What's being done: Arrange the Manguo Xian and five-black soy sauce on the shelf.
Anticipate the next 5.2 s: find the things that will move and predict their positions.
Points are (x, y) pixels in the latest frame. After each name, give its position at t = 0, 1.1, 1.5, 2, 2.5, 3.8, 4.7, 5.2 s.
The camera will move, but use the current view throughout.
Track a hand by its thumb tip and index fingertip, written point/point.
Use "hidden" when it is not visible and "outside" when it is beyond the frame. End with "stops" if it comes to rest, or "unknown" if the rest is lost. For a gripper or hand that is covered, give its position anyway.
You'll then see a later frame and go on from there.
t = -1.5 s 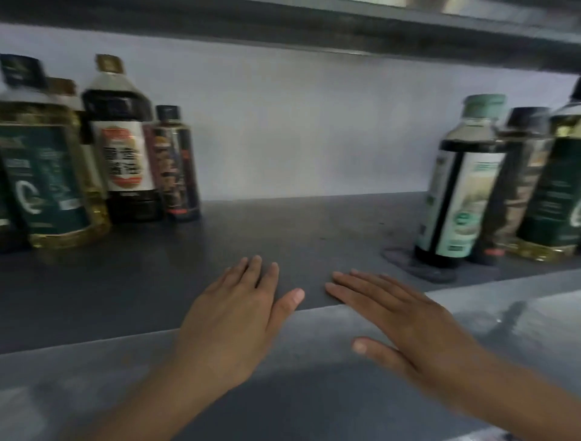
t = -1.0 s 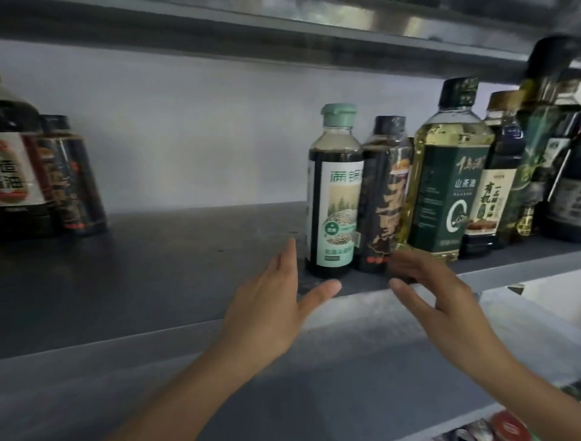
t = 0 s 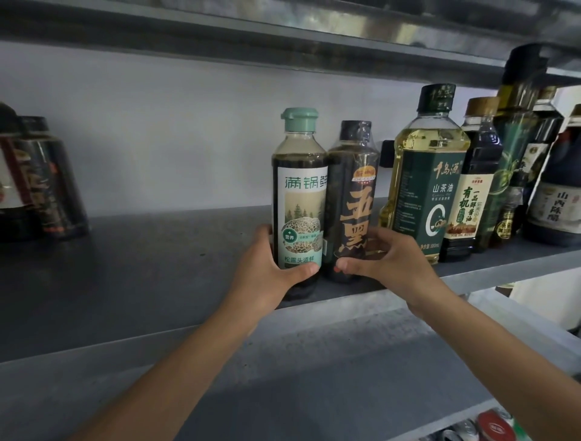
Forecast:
Manguo Xian bottle with mint-green cap: (300, 209) (65, 203) outside outside outside outside outside outside
five-black soy sauce bottle with dark label: (350, 205) (120, 199) (41, 196) (15, 192) (10, 192) (91, 185) (81, 175) (81, 175)
left hand: (319, 265)/(290, 233) (83, 266)/(71, 225) outside outside outside outside outside outside
right hand: (333, 263)/(348, 239) (104, 268)/(137, 234) (26, 257)/(62, 226) outside/(41, 218) outside/(42, 217) (76, 226)/(106, 199) (26, 213)/(46, 184) outside

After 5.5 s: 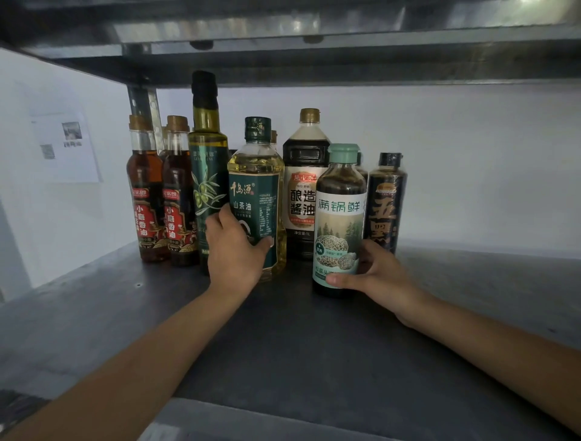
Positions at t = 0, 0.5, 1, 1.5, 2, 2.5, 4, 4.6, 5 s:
Manguo Xian bottle with mint-green cap: (340, 225) (343, 229) (339, 232) (304, 230) (263, 221) (312, 226) (398, 222) (388, 221) (388, 221)
camellia oil bottle with green label: (257, 205) (284, 204) (304, 205) (316, 157) (313, 208) (451, 221) (439, 208) stops
left hand: (271, 238)/(230, 201) (284, 244)/(270, 234) (321, 219)/(294, 213) (319, 269)/(298, 214) (282, 255)/(257, 211) (330, 261)/(309, 215) (389, 302)/(382, 263) (541, 391)/(494, 334) outside
right hand: (327, 279)/(338, 243) (329, 285)/(340, 245) (360, 226)/(338, 221) (325, 233)/(315, 227) (296, 265)/(323, 224) (428, 290)/(447, 243) (385, 287)/(393, 250) outside/(553, 351) outside

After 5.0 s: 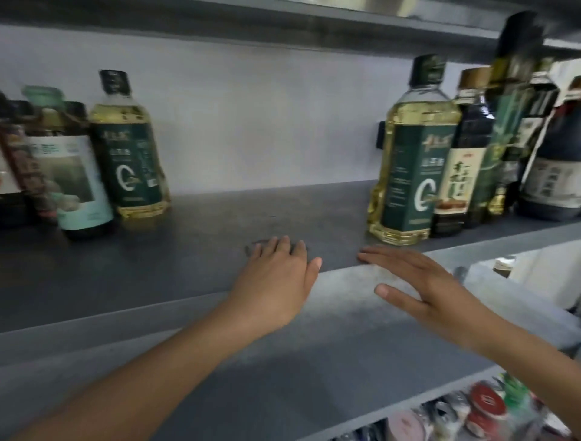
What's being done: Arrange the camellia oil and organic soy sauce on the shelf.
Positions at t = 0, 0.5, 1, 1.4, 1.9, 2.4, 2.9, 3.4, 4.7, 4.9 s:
camellia oil bottle with green label: (413, 162) (412, 160) (410, 161) (384, 163) (269, 169) (66, 177) (30, 175) (53, 168) (71, 169) (108, 166)
organic soy sauce bottle with gold cap and cream label: (463, 159) (463, 159) (462, 159) (442, 163) (330, 164) (132, 172) (70, 169) (80, 167) outside outside
left hand: (320, 255)/(301, 239) (431, 226)/(388, 192) (429, 226)/(384, 192) (398, 232)/(358, 191) (291, 250)/(253, 200) (99, 267)/(81, 211) (58, 264)/(41, 202) (71, 248)/(79, 202) outside outside
right hand: (373, 287)/(354, 255) (451, 229)/(467, 206) (429, 222)/(442, 204) (410, 234)/(425, 199) (310, 247)/(315, 204) (133, 263)/(152, 203) (95, 265)/(109, 203) (115, 260)/(123, 204) (49, 255)/(101, 199) (79, 253)/(137, 198)

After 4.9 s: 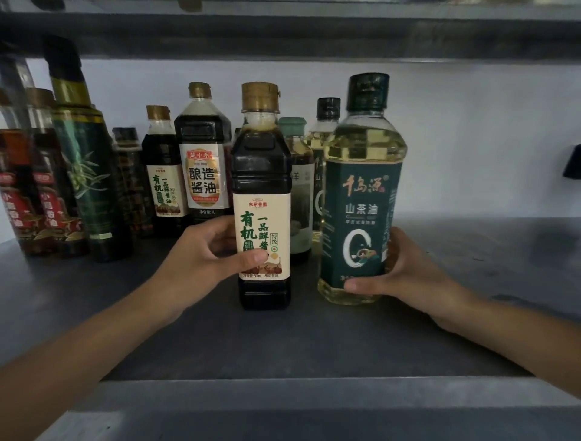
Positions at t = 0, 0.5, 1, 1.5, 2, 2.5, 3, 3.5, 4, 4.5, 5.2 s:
Manguo Xian bottle with mint-green cap: (300, 191) (300, 191) (300, 191) (286, 196) stops
camellia oil bottle with green label: (360, 200) (393, 181) (371, 177) (352, 177) stops
organic soy sauce bottle with gold cap and cream label: (262, 202) (279, 196) (273, 196) (211, 192) (229, 184) (234, 183) (233, 184) (246, 184) (246, 184) (246, 185) (206, 178)
large brewed soy sauce bottle with white and orange label: (205, 164) (205, 164) (205, 164) (205, 164) (205, 164) (205, 164) (205, 164) (205, 164) (208, 164) (135, 173) (99, 184)
left hand: (266, 256)/(267, 224) (280, 246)/(279, 216) (274, 247)/(276, 218) (225, 230)/(225, 208) (240, 217)/(240, 197) (244, 221)/(245, 206) (156, 154)/(144, 118) (193, 125)/(182, 86) (213, 92)/(196, 91) (109, 56)/(114, 74) (80, 55)/(89, 83)
right hand: (339, 292)/(359, 230) (373, 239)/(390, 210) (358, 230)/(368, 207) (286, 242)/(307, 208) (271, 245)/(292, 211) (275, 249)/(290, 213) (268, 159)/(285, 118) (230, 142)/(226, 105) (233, 138)/(225, 103) (233, 130)/(226, 111) (189, 127)/(180, 113)

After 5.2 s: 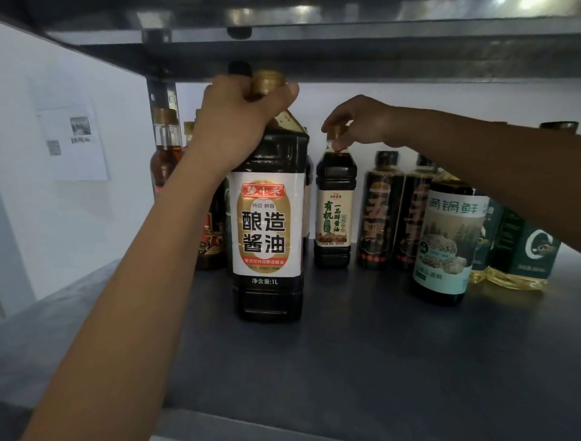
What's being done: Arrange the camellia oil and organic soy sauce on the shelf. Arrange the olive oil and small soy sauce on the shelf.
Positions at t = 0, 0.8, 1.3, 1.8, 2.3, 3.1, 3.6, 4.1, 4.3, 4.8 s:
large brewed soy sauce bottle with white and orange label: (269, 205) (272, 206) (322, 209) (537, 224) (578, 211) (577, 216) stops
left hand: (296, 79)/(280, 105) (256, 152)/(252, 135) (309, 226)/(313, 208) (536, 288)/(499, 224) (575, 254)/(565, 215) outside outside outside outside outside
right hand: (333, 148)/(322, 134) (296, 246)/(298, 203) (333, 333)/(321, 268) (541, 371)/(499, 284) (578, 321)/(553, 270) outside outside outside outside outside

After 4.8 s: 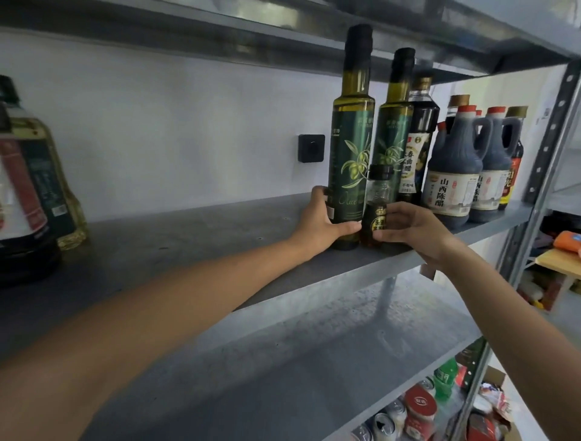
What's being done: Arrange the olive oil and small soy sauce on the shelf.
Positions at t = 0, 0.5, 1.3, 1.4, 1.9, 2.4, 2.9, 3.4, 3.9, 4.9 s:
tall green olive oil bottle with black cap: (350, 145) (144, 151) outside outside outside outside outside outside outside outside
small clear bottle with black cap and black-gold label: (377, 207) (204, 228) outside outside outside outside outside outside outside outside
left hand: (359, 223)/(334, 193) (181, 256)/(171, 210) outside outside outside outside outside outside outside outside
right hand: (374, 238)/(373, 216) (211, 269)/(203, 239) outside outside outside outside outside outside outside outside

